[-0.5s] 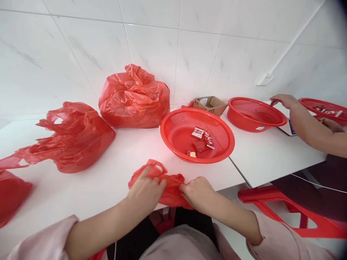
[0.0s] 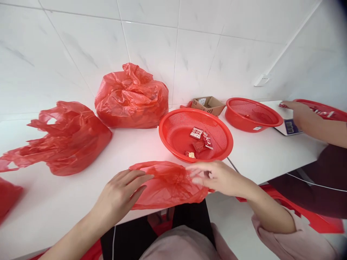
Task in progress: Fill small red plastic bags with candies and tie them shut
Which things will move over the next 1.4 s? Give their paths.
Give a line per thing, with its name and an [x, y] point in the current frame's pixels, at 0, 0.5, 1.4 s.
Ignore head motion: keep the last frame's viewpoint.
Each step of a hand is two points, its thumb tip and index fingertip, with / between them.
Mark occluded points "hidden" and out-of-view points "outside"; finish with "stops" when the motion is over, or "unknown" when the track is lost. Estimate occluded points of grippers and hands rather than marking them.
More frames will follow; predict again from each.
small empty red plastic bag: [168, 186] [173, 192] [190, 193]
dark red and gold candy packet: [190, 155] [190, 153] [173, 164]
left hand: [141, 184]/[152, 175] [141, 181]/[148, 171] [154, 185]/[159, 164]
right hand: [194, 179]/[187, 169] [194, 159]/[186, 155] [176, 155]/[176, 162]

